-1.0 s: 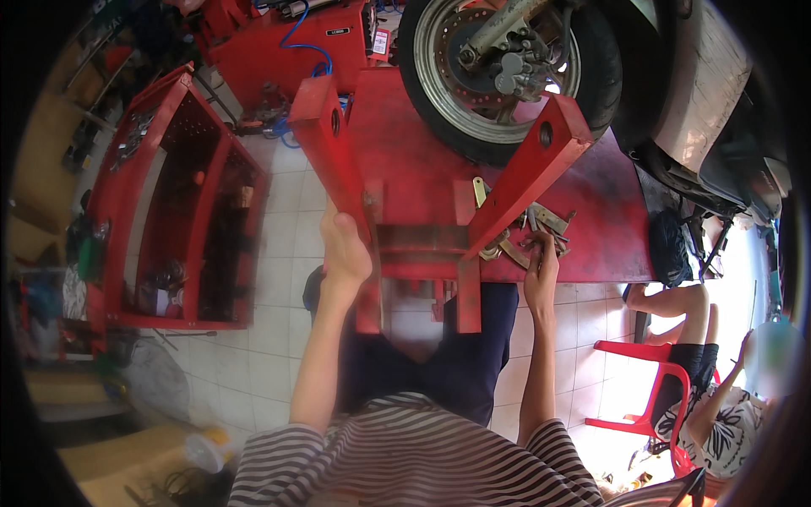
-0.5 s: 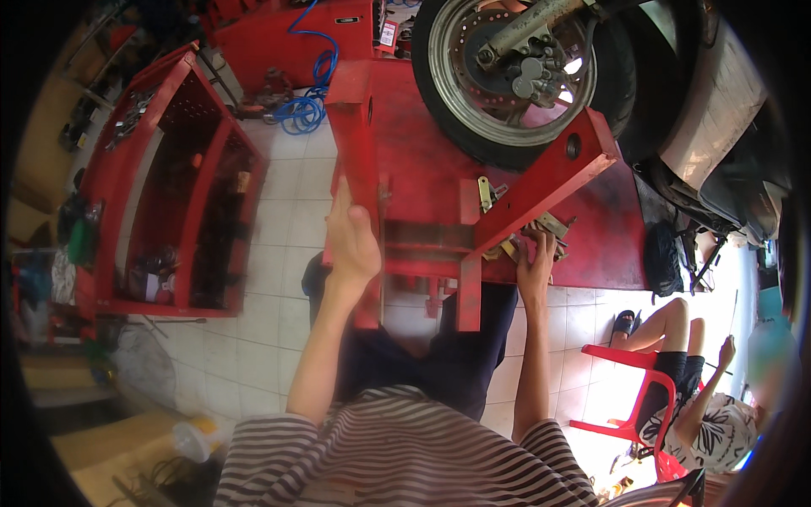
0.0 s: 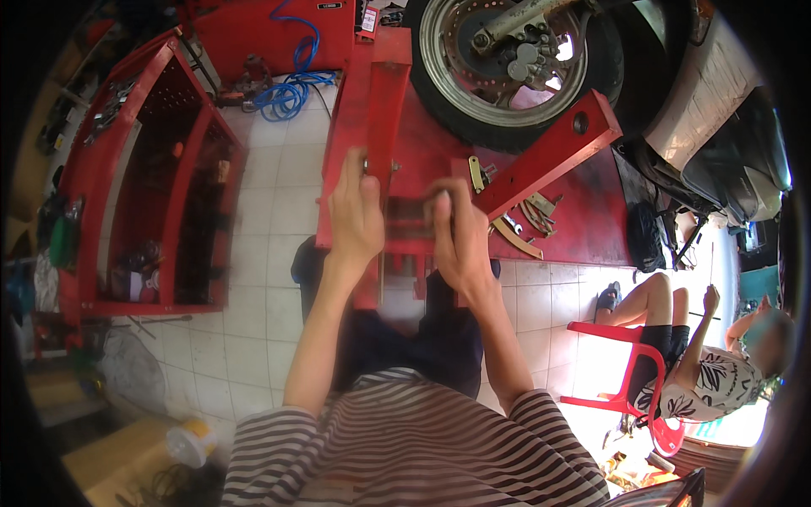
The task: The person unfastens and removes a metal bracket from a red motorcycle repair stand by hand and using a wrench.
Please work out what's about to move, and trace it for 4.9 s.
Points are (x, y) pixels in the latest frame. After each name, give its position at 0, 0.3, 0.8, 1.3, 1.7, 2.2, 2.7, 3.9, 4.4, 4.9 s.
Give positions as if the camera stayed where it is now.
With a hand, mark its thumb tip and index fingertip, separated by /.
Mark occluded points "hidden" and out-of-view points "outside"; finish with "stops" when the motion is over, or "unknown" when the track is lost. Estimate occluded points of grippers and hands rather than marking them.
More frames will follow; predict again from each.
right hand: (431, 201)/(432, 190) (404, 159)/(404, 156) (399, 175)/(409, 158) (408, 178)/(414, 163) (406, 164)/(407, 162) (396, 169)/(403, 161) (405, 160)/(411, 155) (400, 175)/(406, 160) (401, 169)/(409, 160) (399, 156)/(400, 162)

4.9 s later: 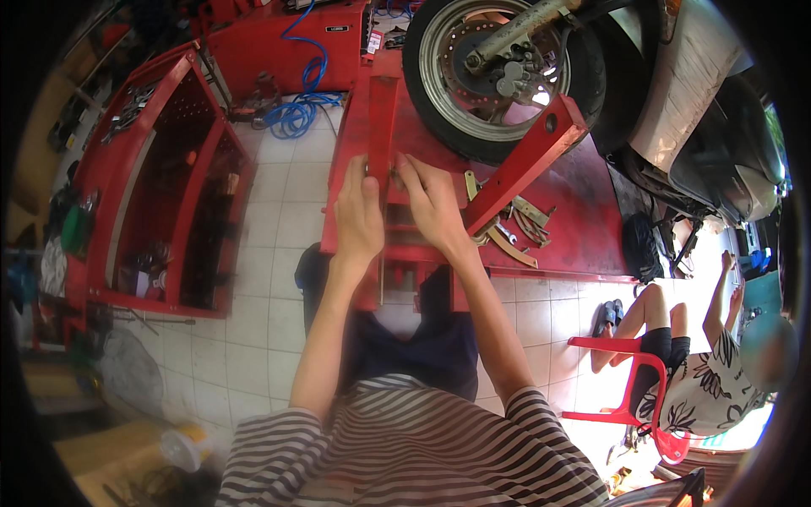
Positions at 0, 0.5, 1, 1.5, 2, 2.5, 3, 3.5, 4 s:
small metal nut: (395, 172) (396, 169) (393, 166) (412, 161) (467, 244) (514, 215) hidden hidden hidden
left hand: (370, 174)/(379, 156) (370, 174)/(378, 155) (366, 174)/(379, 161) (364, 176)/(370, 159) (353, 178)/(371, 168) (358, 176)/(371, 164) (357, 176)/(354, 159) (366, 175)/(370, 155) (357, 170)/(356, 149)
right hand: (397, 163)/(399, 171) (398, 171)/(405, 163) (395, 172)/(401, 166) (410, 172)/(416, 156) (472, 250)/(475, 240) (517, 233)/(526, 225) (432, 232)/(443, 219) (402, 183)/(403, 166) (400, 183)/(405, 167)

